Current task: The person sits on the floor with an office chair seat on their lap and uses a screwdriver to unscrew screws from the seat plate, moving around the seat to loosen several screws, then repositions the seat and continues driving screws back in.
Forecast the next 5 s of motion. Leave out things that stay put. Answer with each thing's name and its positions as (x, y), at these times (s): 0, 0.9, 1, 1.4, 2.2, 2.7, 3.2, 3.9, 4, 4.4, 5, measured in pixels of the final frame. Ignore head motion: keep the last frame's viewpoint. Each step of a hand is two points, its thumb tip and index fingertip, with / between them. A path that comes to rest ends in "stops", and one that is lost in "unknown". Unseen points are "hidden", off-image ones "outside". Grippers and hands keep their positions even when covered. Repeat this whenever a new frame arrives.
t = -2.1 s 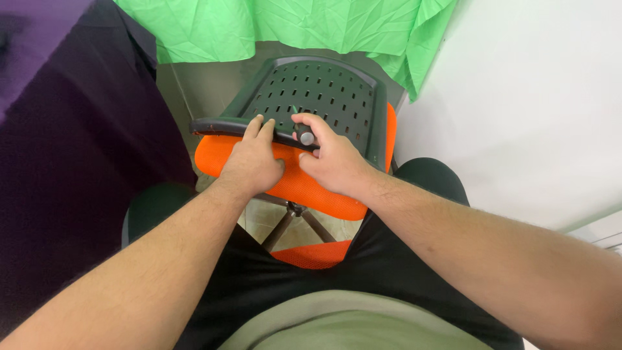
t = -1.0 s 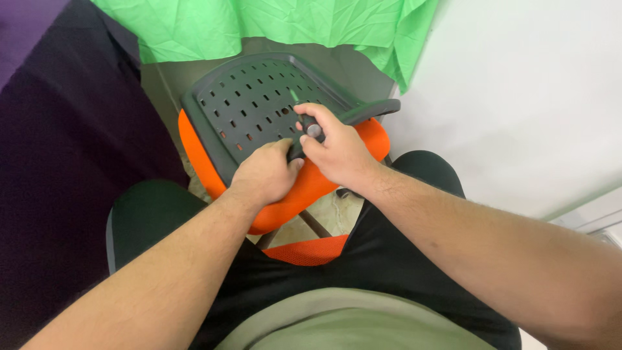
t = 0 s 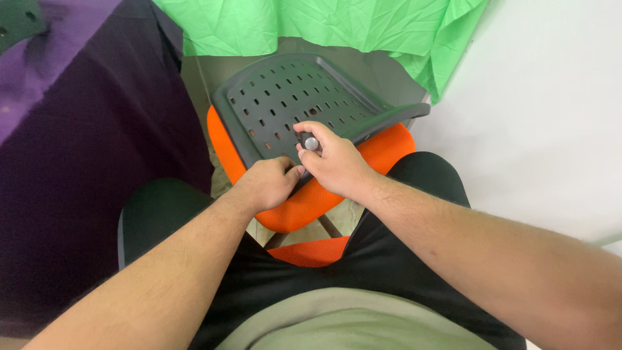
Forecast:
black and red screwdriver: (307, 141) (319, 136) (318, 134) (323, 138) (311, 147) (304, 150) (284, 144) (284, 147) (284, 148) (286, 149) (298, 147)
black perforated plastic chair panel: (296, 106) (255, 119) (255, 118) (251, 124) (256, 123) stops
orange swivel chair seat: (301, 180) (256, 177) (256, 178) (253, 185) (256, 188) stops
left hand: (300, 170)/(291, 173) (296, 215)/(298, 176) (293, 215)/(291, 183) (294, 216)/(285, 195) (286, 199)/(294, 192) (286, 198)/(297, 192) (289, 201)/(295, 194) (298, 181)/(298, 182) (298, 181)/(297, 179) (300, 182)/(295, 185) (302, 163)/(308, 153)
right hand: (304, 153)/(296, 131) (314, 149)/(310, 123) (314, 148)/(310, 122) (317, 149)/(312, 126) (302, 142)/(313, 125) (295, 144)/(303, 124) (284, 153)/(273, 113) (278, 132)/(262, 113) (275, 136)/(264, 117) (279, 127)/(271, 120) (292, 118)/(278, 112)

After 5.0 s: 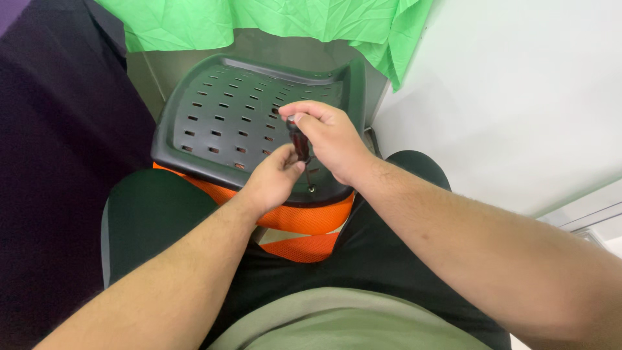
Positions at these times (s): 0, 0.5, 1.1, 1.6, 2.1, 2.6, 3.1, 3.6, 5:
right hand: (296, 117)/(280, 111) (298, 125)/(286, 112) (307, 116)/(290, 109) (307, 115)/(292, 104) (307, 115)/(296, 103) (302, 116)/(293, 108) (317, 111)/(301, 114) (317, 110)/(303, 112) (322, 109)/(304, 119)

